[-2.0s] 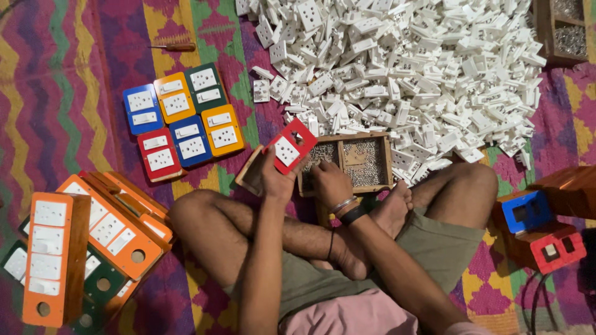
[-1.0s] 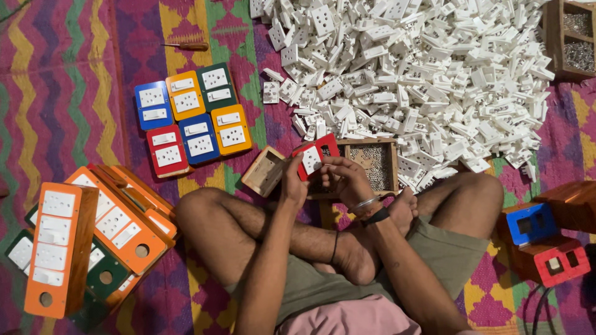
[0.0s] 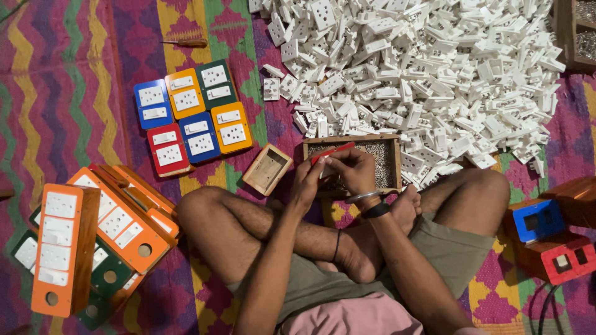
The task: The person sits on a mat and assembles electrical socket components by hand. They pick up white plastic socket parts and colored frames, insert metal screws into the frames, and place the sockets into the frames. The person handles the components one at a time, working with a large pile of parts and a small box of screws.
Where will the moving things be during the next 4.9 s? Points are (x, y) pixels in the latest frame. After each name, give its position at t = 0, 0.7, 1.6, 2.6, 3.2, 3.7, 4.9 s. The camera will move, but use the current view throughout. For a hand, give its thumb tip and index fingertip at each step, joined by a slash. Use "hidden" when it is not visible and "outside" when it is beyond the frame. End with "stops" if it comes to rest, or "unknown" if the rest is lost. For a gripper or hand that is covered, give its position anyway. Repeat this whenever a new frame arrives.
red faceplate with white socket: (332, 153) (340, 157) (318, 144) (325, 144) (328, 146) (325, 144) (322, 146)
left hand: (321, 159)/(331, 151) (328, 170)/(317, 144) (309, 161)/(305, 148) (316, 160)/(313, 147) (321, 161)/(318, 151) (318, 162)/(312, 150) (316, 162)/(310, 150)
right hand: (329, 160)/(333, 159) (363, 148)/(357, 146) (364, 175)/(360, 167) (335, 161)/(333, 158) (337, 160)/(335, 158) (332, 161)/(333, 157) (330, 166)/(332, 154)

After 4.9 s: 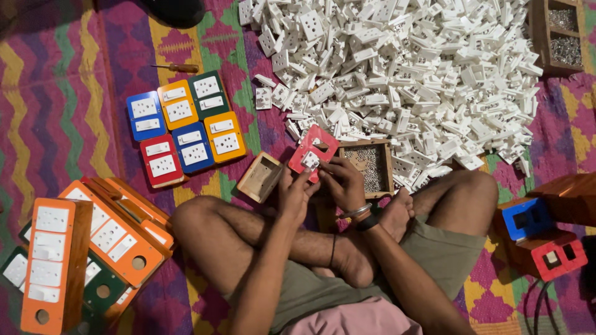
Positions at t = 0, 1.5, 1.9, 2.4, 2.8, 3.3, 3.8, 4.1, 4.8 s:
red faceplate with white socket: (314, 154) (299, 149) (305, 150) (309, 150) (313, 151) (313, 151) (316, 150) (317, 151) (322, 152)
left hand: (308, 169)/(302, 158) (302, 164)/(293, 154) (305, 165)/(296, 153) (307, 166)/(299, 153) (311, 167)/(304, 155) (313, 172)/(310, 155) stops
right hand: (322, 173)/(323, 161) (342, 171)/(344, 163) (354, 177)/(351, 175) (354, 176)/(350, 177) (340, 163)/(342, 160) (317, 159)/(318, 153) (317, 156)/(321, 154) (318, 157)/(321, 154) (323, 153)/(328, 154)

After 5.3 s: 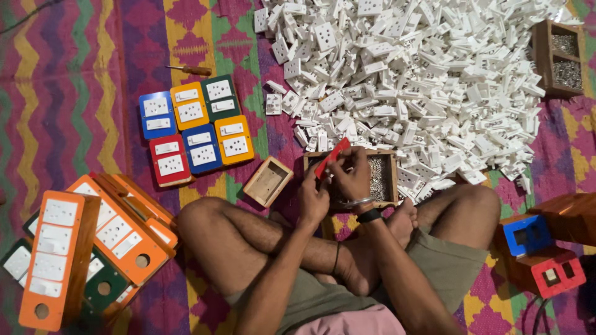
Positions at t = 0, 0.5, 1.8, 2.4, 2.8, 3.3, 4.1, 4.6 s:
red faceplate with white socket: (332, 157) (335, 156) (324, 163) (330, 166) (330, 169) (325, 168) (317, 163) (322, 164)
white plastic switch: hidden hidden (367, 100) (339, 164) (337, 165) (328, 162) (319, 158) (324, 160)
left hand: (327, 177)/(324, 160) (326, 181)/(325, 159) (327, 181)/(308, 147) (325, 189)/(320, 150) (319, 189)/(322, 151) (325, 183)/(313, 147) (321, 176)/(305, 145) (320, 182)/(308, 147)
right hand: (335, 158)/(347, 153) (339, 157)/(351, 153) (355, 99)/(368, 99) (347, 168)/(351, 165) (339, 172)/(349, 171) (349, 166)/(353, 166) (330, 185)/(336, 184) (342, 170)/(341, 173)

